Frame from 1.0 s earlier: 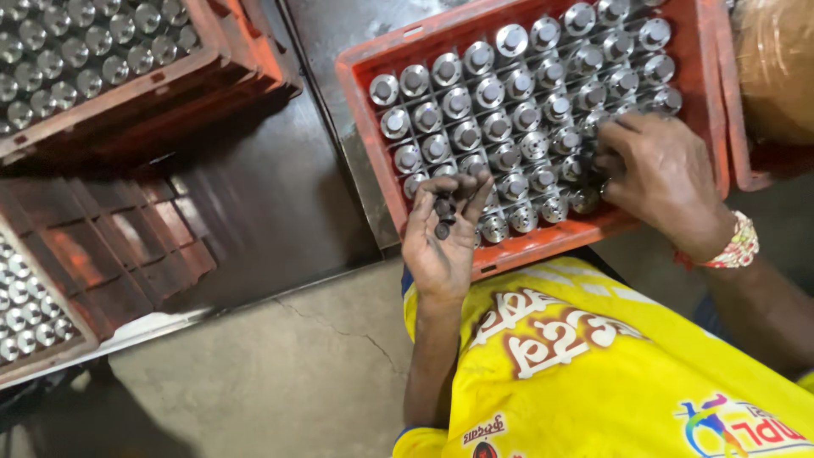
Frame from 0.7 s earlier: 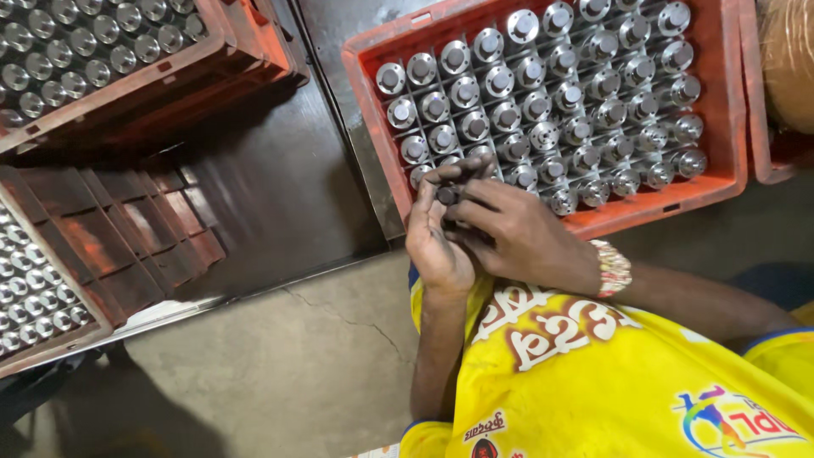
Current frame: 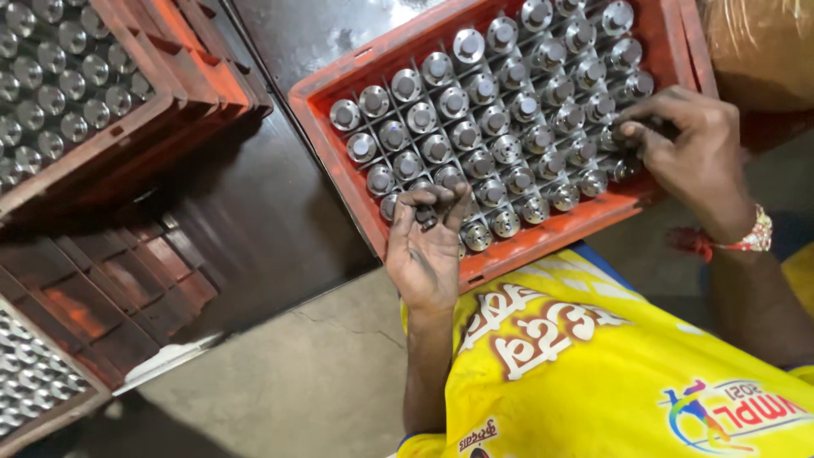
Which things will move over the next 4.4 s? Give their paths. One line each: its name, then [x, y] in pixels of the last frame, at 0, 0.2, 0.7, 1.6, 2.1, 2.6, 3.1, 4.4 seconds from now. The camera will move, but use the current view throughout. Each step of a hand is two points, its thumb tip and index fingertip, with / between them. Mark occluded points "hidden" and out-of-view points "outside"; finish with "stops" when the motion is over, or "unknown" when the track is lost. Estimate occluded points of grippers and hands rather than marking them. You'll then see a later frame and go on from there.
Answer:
bunch of small dark caps: [427, 214] [427, 212] [426, 210] [429, 213] [439, 204] [436, 207] [432, 203] [445, 219]
small dark round cap: hidden hidden hidden [440, 216] [649, 124] stops
small dark round cap: hidden hidden hidden hidden hidden hidden [435, 201] [651, 158]
left hand: [403, 210]/[425, 203] [404, 209]/[424, 201] [405, 204]/[433, 182] [407, 198]/[439, 176] [408, 199]/[434, 190] [406, 201]/[431, 189] [406, 196]/[441, 163] [417, 209]/[452, 187]
right hand: [632, 128]/[628, 121] [641, 133]/[633, 124] [548, 143]/[569, 131] [460, 240]/[455, 223] [654, 131]/[663, 109] [656, 160]/[655, 131] [463, 216]/[445, 201] [655, 163]/[667, 146]

